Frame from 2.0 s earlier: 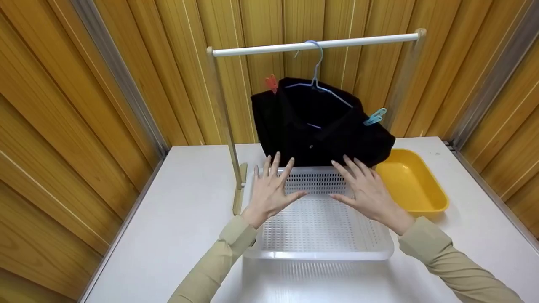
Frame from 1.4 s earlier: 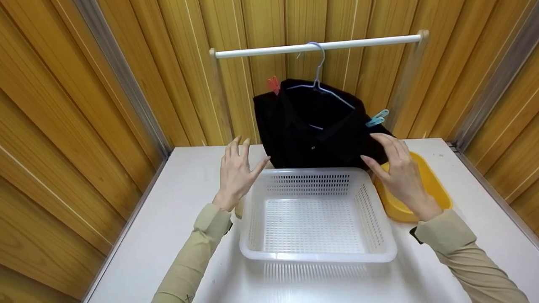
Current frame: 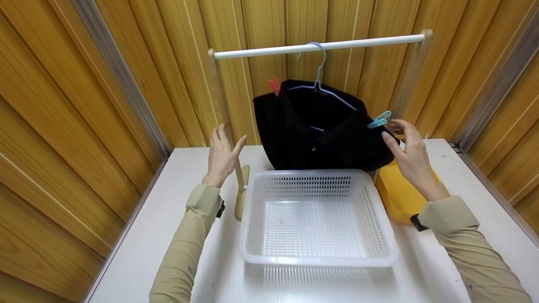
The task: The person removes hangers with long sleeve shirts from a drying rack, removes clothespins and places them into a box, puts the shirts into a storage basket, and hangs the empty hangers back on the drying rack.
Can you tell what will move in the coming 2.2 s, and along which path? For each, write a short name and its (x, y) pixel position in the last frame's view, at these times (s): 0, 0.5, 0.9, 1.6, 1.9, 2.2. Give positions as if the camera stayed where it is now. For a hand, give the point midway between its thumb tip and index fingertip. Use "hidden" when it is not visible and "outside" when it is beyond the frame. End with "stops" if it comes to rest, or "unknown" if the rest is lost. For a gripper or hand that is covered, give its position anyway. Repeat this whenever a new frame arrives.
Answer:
left hand: (240, 133) (234, 127) stops
right hand: (393, 130) (390, 130) (388, 127) (387, 128) (386, 130) (381, 135)

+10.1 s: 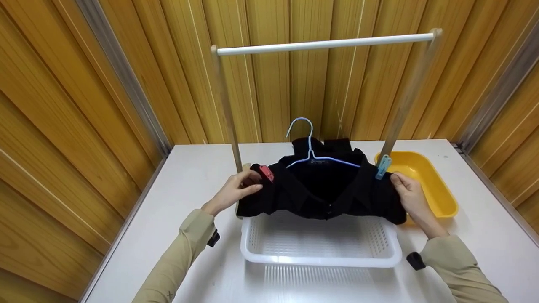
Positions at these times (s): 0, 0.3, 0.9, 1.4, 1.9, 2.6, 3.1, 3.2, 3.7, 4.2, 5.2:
blue wire hanger: (311, 155) (309, 155) (311, 155) (310, 157) (310, 162) (311, 165) stops
teal clothespin: (383, 167) (382, 167) (382, 167) (379, 171) (376, 175) (375, 177) (375, 177) (376, 177) (377, 178) (380, 177) (398, 162)
right hand: (396, 182) (394, 182) (394, 182) (392, 181) (394, 176) (385, 172) (382, 177) (382, 177) (385, 178) (392, 173) (407, 160)

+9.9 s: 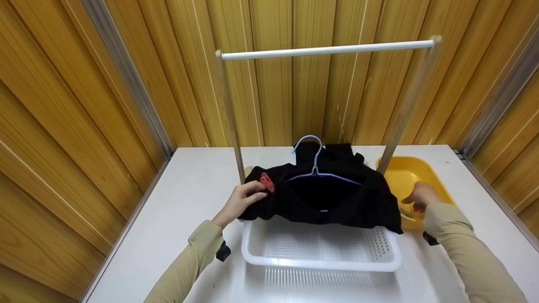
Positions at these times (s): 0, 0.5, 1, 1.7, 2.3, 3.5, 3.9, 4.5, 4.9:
right hand: (410, 205) (406, 194) (402, 186) (383, 159) (355, 162) (287, 188) (272, 185) (266, 181) (268, 185)

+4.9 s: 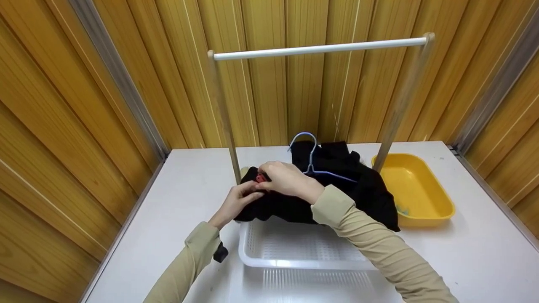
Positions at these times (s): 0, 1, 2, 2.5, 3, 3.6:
red clothespin: (261, 179) (258, 180) (255, 181) (251, 175) (260, 171) (282, 156)
right hand: (264, 186) (261, 190) (260, 184) (252, 183) (262, 179) (282, 165)

